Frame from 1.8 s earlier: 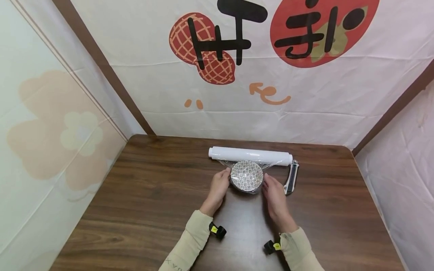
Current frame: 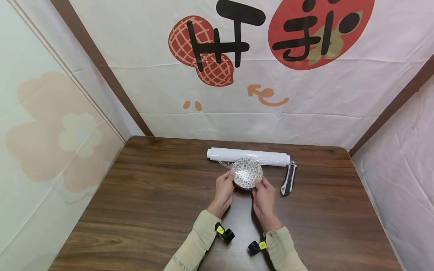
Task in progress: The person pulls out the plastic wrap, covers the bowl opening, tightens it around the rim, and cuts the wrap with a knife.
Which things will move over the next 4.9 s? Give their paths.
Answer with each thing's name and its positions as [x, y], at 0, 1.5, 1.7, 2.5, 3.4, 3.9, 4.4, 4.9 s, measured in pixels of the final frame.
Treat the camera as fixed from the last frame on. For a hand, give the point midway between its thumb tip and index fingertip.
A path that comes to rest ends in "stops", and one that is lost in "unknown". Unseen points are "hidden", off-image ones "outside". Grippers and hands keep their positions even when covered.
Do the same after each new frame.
small patterned bowl: [246, 173] [246, 171] [245, 171] [245, 172] [243, 172] [231, 182] [222, 187] [221, 189]
white roll of plastic wrap: [248, 156] [248, 156] [248, 156] [248, 156] [245, 156] [239, 167] [243, 182] [242, 184]
left hand: [225, 170] [225, 170] [224, 169] [224, 169] [223, 170] [211, 175] [207, 176] [207, 181]
right hand: [249, 176] [249, 176] [249, 177] [255, 168] [261, 160] [255, 182] [245, 195] [233, 181]

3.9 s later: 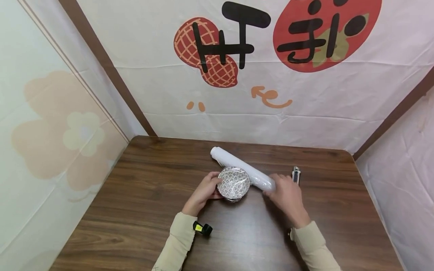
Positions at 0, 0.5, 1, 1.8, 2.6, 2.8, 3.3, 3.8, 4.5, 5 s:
small patterned bowl: [233, 183] [224, 188] [223, 190] [221, 191] [217, 193] [217, 193] [214, 194] stops
white roll of plastic wrap: [242, 169] [245, 184] [245, 186] [267, 195] [265, 196] [266, 196] [269, 198] stops
left hand: [214, 176] [209, 177] [209, 182] [208, 183] [211, 175] [215, 178] [212, 181] [210, 169] [242, 159] [246, 165]
right hand: [258, 184] [248, 197] [235, 182] [259, 192] [254, 185] [256, 186] [258, 187] stops

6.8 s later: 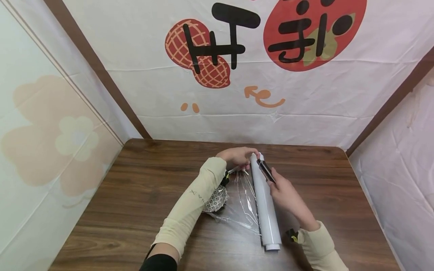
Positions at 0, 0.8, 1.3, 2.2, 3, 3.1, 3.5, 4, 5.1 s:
black and silver utility knife: [268, 172] [264, 166] [263, 166] [262, 163] [257, 167] [257, 169] [258, 175] [259, 171] [264, 178]
right hand: [261, 173] [256, 168] [257, 169] [255, 165] [247, 168] [248, 169] [250, 177] [249, 170] [255, 177]

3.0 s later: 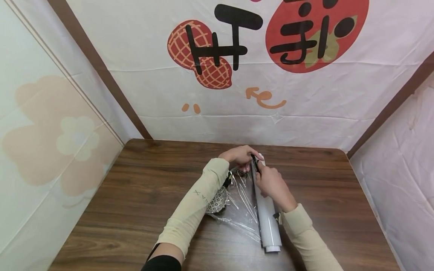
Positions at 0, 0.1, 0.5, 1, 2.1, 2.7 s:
black and silver utility knife: [258, 168] [258, 170] [259, 177] [260, 172] [265, 179] [269, 198]
right hand: [248, 169] [249, 170] [250, 178] [250, 171] [256, 178] [259, 197]

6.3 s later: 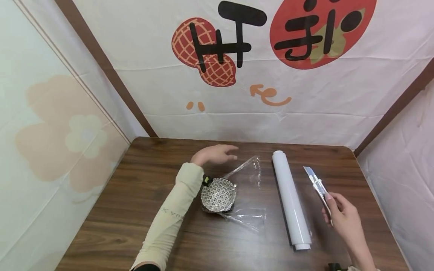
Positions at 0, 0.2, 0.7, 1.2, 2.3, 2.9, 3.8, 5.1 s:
small patterned bowl: [218, 195] [218, 195] [218, 195] [227, 195] [243, 197] [243, 196] [243, 196] [246, 190]
white roll of plastic wrap: [290, 196] [290, 196] [290, 196] [290, 196] [290, 196] [290, 196] [291, 194] [312, 195]
left hand: [231, 153] [217, 163] [207, 180] [207, 182] [218, 190] [228, 193] [231, 192] [234, 187]
right hand: [316, 195] [315, 192] [315, 189] [316, 186] [314, 190] [311, 188] [257, 210] [243, 190]

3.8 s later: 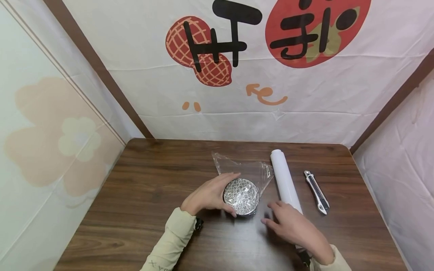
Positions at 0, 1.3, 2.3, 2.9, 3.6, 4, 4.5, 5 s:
small patterned bowl: [241, 196] [244, 191] stops
white roll of plastic wrap: [289, 194] [310, 194] stops
right hand: [255, 210] [240, 190] [241, 190] [243, 190] [243, 191] stops

